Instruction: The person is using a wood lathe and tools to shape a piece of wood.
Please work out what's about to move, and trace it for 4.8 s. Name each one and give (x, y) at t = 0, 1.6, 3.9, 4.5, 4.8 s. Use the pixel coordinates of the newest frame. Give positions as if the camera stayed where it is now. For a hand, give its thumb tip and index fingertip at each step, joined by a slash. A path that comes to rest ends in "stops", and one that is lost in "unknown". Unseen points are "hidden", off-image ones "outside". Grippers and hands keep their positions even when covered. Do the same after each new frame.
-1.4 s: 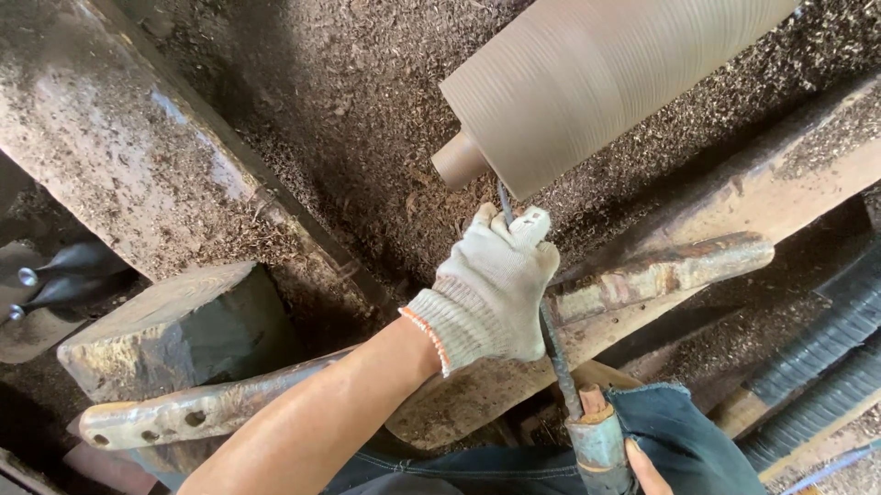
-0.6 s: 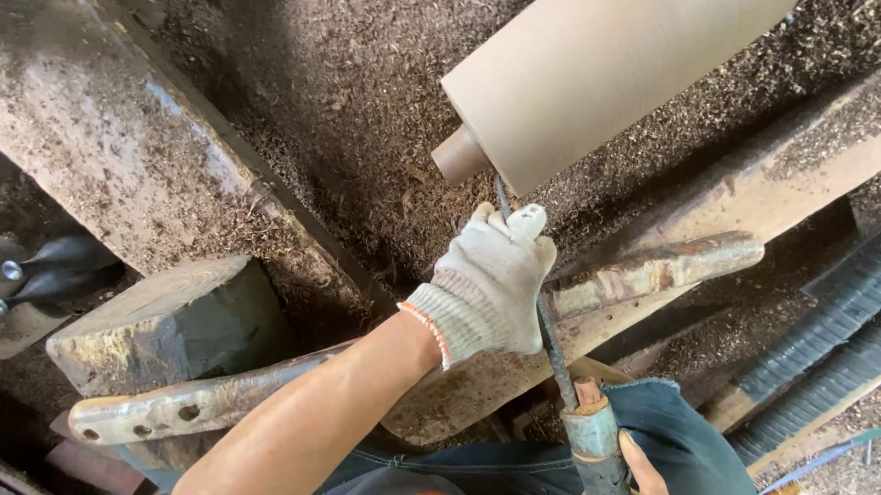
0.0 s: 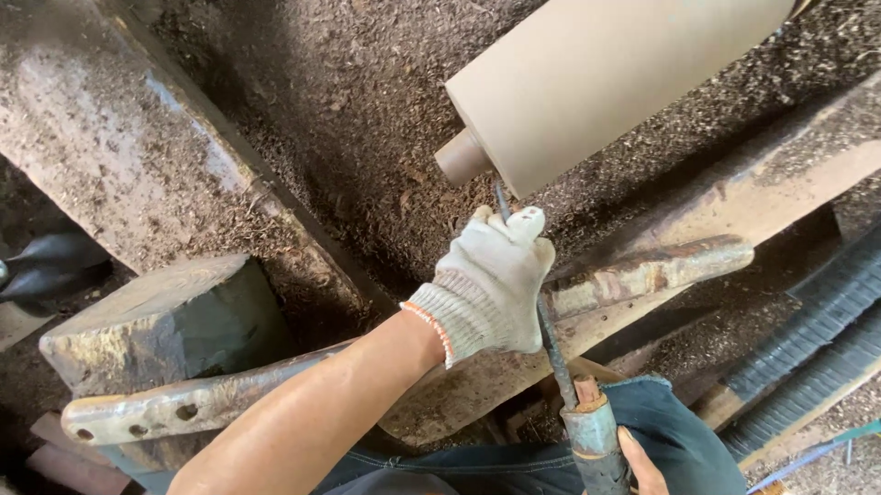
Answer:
turning chisel with dark shaft and taped handle: (588, 424) (718, 439) hidden outside outside
turning chisel with shiny shaft and black wrapped handle: (836, 296) (836, 296) hidden hidden (603, 377)
wooden tool rest bar with holes: (330, 362) (330, 362) (313, 493) (312, 395) (302, 279)
left hand: (507, 325)/(507, 289) (425, 149)/(390, 87) (373, 379)/(325, 342) (403, 293)/(409, 244) (499, 223)/(552, 154)
right hand: (608, 465)/(613, 428) outside/(798, 457) unknown

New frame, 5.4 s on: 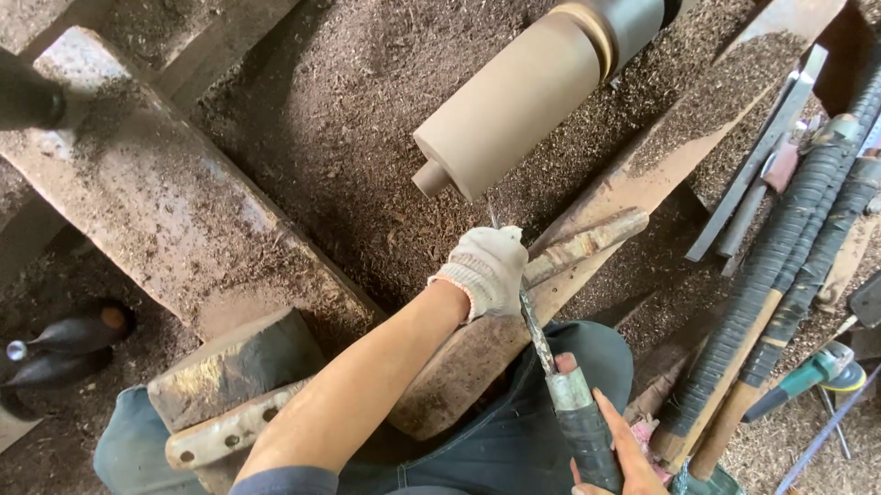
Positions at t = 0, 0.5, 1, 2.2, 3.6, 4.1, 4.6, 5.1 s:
turning chisel with shiny shaft and black wrapped handle: (570, 392) (574, 387) (564, 392) (580, 386) (583, 385) (589, 379) (578, 381) (559, 396)
right hand: (569, 479)/(596, 391) (584, 478)/(596, 385) (565, 487)/(586, 393) (602, 478)/(609, 381) (599, 482)/(606, 383) (610, 471)/(611, 375) (589, 481)/(601, 384) outside/(581, 400)

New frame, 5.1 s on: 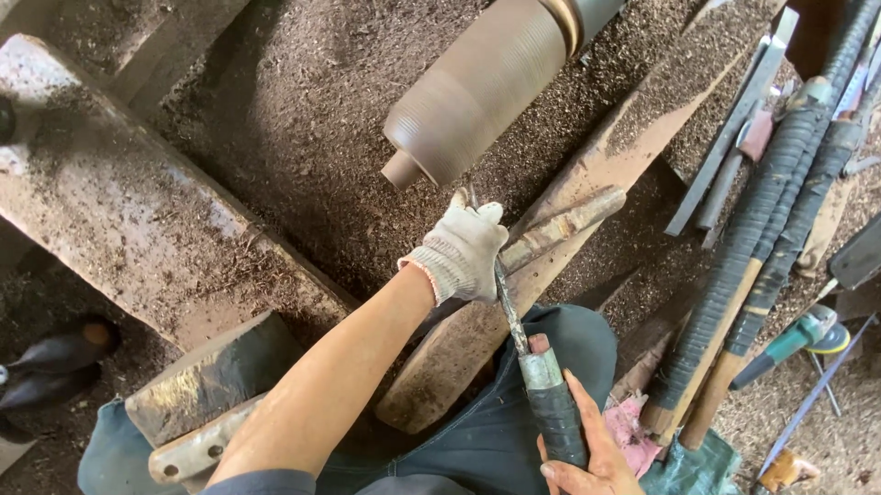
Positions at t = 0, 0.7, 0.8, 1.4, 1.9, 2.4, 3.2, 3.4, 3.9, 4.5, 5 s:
turning chisel with shiny shaft and black wrapped handle: (541, 370) (567, 356) (570, 355) (580, 341) (572, 347) (554, 365) (576, 348) stops
left hand: (483, 290)/(477, 260) (486, 284)/(475, 261) (488, 284)/(474, 258) (493, 287)/(470, 259) (491, 287)/(471, 263) (492, 285)/(488, 257) (493, 286)/(484, 255) (497, 289)/(484, 254) (494, 290)/(481, 255) (508, 269)/(493, 246) (503, 271)/(493, 251)
right hand: (544, 470)/(565, 372) (592, 448)/(595, 353) (595, 444)/(597, 351) (614, 427)/(606, 338) (600, 433)/(597, 340) (567, 466)/(586, 371) (607, 436)/(602, 344) (612, 432)/(606, 339) (616, 425)/(606, 336) (622, 478)/(631, 375) (617, 463)/(627, 368)

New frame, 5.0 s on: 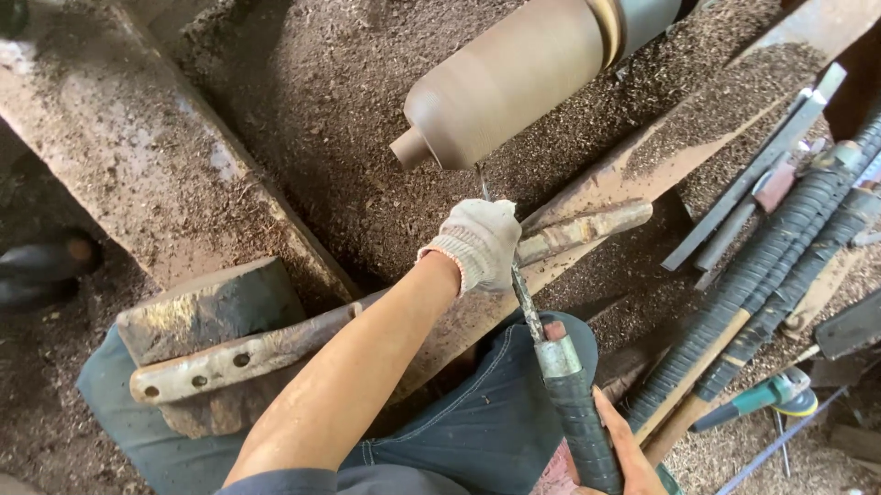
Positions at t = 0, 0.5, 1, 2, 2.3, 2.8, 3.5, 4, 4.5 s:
turning chisel with shiny shaft and black wrapped handle: (557, 359) (569, 350) (579, 340) (547, 368) (561, 359) (577, 344) (579, 338) (554, 361) (556, 365)
right hand: (571, 480)/(597, 390) (607, 438)/(611, 377) (620, 443)/(620, 357) (552, 479)/(584, 398) (596, 452)/(607, 393) (613, 427)/(617, 366) (614, 425)/(622, 361) (568, 460)/(596, 394) (577, 462)/(601, 399)

